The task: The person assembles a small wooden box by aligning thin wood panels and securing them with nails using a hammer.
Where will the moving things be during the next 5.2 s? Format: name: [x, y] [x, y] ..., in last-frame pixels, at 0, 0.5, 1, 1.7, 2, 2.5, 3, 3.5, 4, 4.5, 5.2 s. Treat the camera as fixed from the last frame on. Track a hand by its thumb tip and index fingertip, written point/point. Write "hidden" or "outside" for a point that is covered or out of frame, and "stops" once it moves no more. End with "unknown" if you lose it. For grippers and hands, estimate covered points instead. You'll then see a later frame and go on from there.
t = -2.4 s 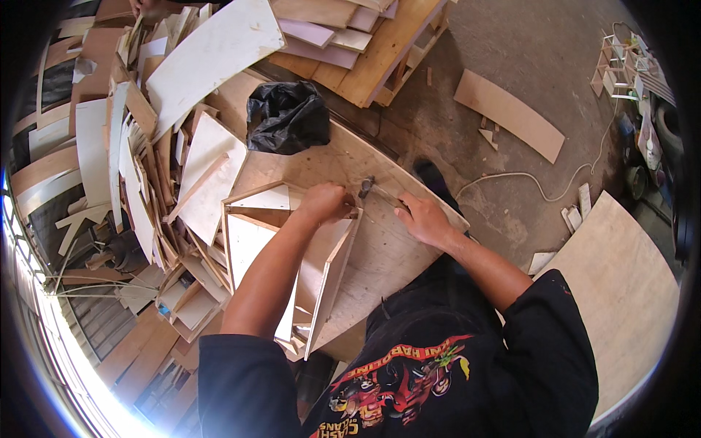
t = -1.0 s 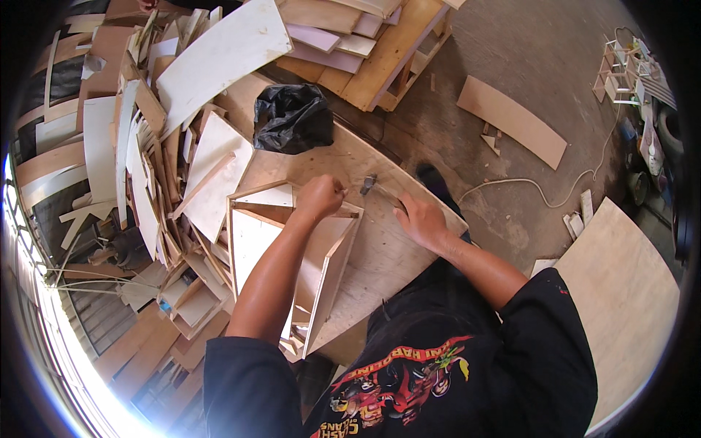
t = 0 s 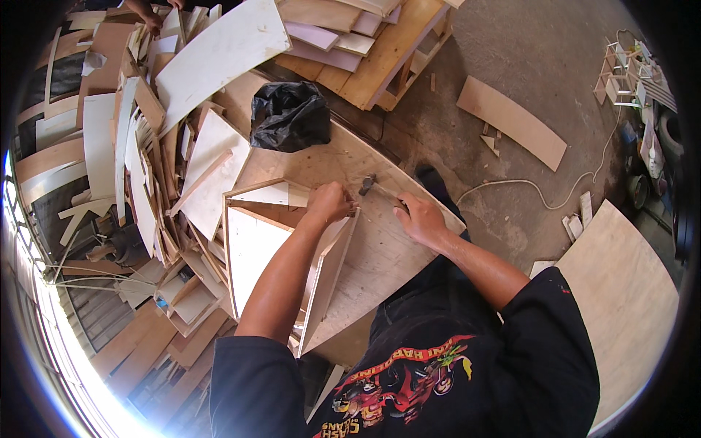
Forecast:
left hand: [354, 206]/[347, 203] [355, 207]/[348, 204] [353, 208]/[347, 204] [353, 210]/[348, 206] [353, 210]/[347, 206] [347, 210]/[350, 205] [347, 214]/[352, 206] [335, 215]/[338, 208] [331, 212]/[334, 212] stops

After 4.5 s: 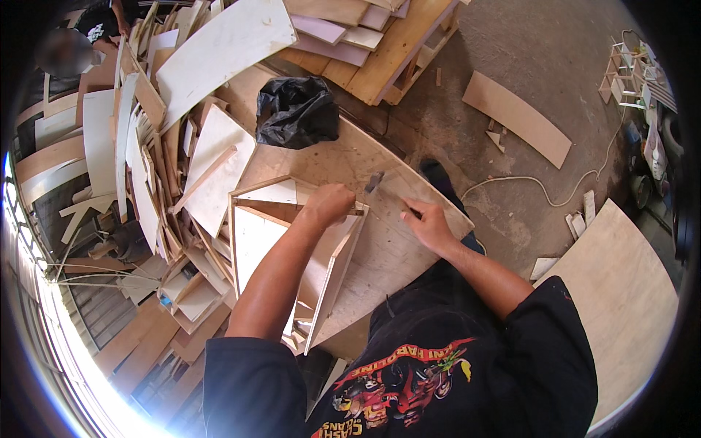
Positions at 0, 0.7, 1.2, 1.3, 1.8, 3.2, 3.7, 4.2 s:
left hand: [337, 209]/[341, 209] [341, 211]/[343, 210] [340, 211]/[342, 210] [340, 211]/[345, 208] [342, 216]/[361, 202] [341, 221]/[360, 207] [339, 220]/[357, 207] [335, 216]/[343, 207]

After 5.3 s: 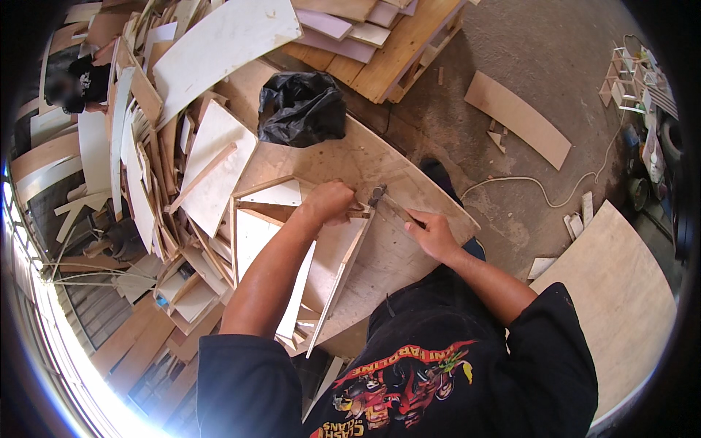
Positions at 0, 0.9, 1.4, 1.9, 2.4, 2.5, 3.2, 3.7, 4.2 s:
small hammer with wooden handle: [396, 207] [402, 218] [388, 223] [384, 220] [386, 219] [383, 219] [401, 192] [404, 180] [404, 191]
right hand: [409, 223]/[410, 208] [402, 241]/[407, 224] [388, 246]/[396, 228] [381, 243]/[390, 226] [379, 242]/[389, 225] [379, 242]/[389, 224] [415, 204]/[412, 187] [416, 197]/[409, 182] [417, 206]/[412, 189]

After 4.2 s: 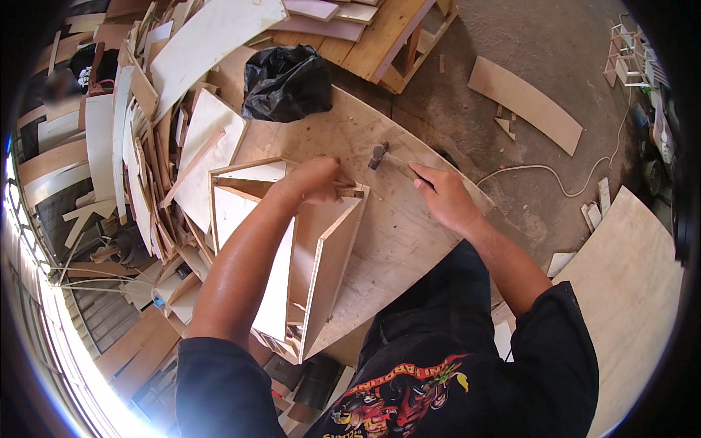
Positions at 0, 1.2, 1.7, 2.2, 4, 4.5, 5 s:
small hammer with wooden handle: [402, 166] [401, 176] [403, 169] [403, 174] [403, 175] [406, 177] [399, 188]
right hand: [418, 182]/[412, 164] [418, 192]/[413, 173] [417, 186]/[410, 170] [416, 193]/[410, 176] stops

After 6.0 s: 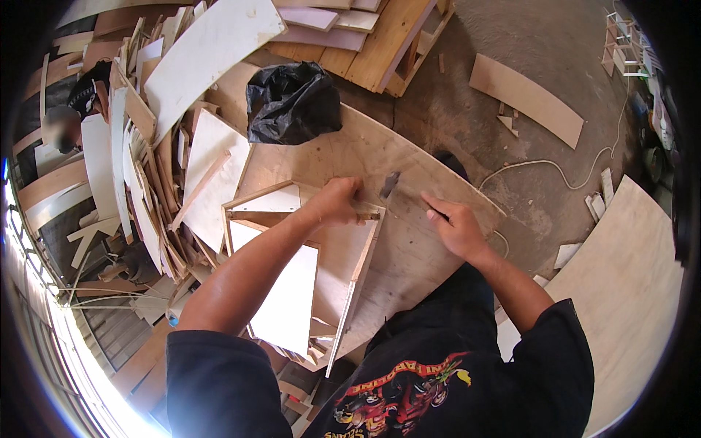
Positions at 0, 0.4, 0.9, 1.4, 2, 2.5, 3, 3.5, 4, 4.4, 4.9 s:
small hammer with wooden handle: [415, 198] [413, 205] [414, 200] [418, 196] [421, 193] [412, 177] stops
plywood box with white panel: [306, 273] [304, 270] [308, 269] [308, 268] [312, 268] [299, 281] [314, 278] [321, 275] [317, 287] [319, 275] [315, 282]
left hand: [362, 222]/[357, 199] [366, 224]/[362, 201] [368, 223]/[364, 208] [369, 225]/[364, 205] [371, 225]/[366, 204] [349, 258]/[340, 244] [342, 327]/[341, 325] [356, 329]/[355, 324] [352, 322]/[362, 320] [345, 316]/[364, 316] [343, 317]/[347, 318]
right hand: [428, 217]/[422, 198] [433, 222]/[426, 203] [432, 223]/[427, 203] [433, 221]/[428, 203] [438, 219]/[435, 197] [407, 214]/[405, 196] [397, 205]/[393, 198] [428, 208]/[424, 192] [417, 226]/[414, 210] [417, 209]/[419, 188] [370, 205]/[372, 178]

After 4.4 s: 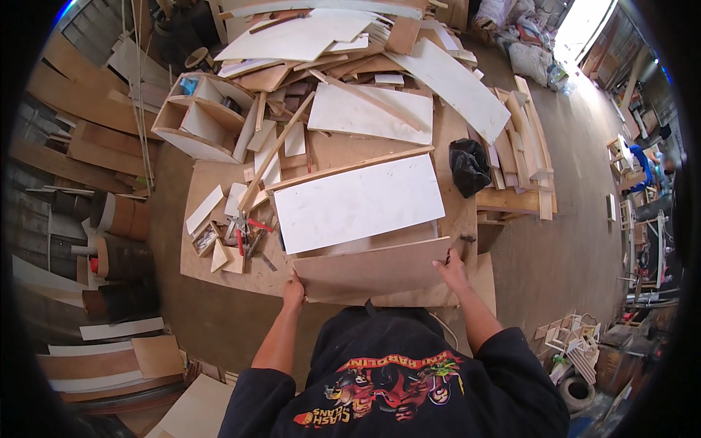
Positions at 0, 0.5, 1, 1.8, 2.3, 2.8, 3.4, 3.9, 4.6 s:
plywood box with white panel: [366, 227] [360, 227] [362, 225] [357, 224] [355, 217] [353, 214] [357, 206] stops
left hand: [295, 271]/[304, 287] [296, 269]/[287, 274] [300, 257]/[295, 261] [301, 253]/[298, 262] [299, 244]/[295, 248] [295, 248]/[292, 249] [293, 244]/[287, 253] [289, 248]/[287, 256] [288, 250]/[287, 256]
right hand: [436, 262]/[445, 256] [430, 234]/[440, 227] [439, 224]/[444, 223] [418, 201]/[407, 187] [414, 170]/[401, 156] [402, 153]/[397, 143] [399, 150]/[402, 143] [405, 152]/[402, 135] [415, 139]/[414, 126]

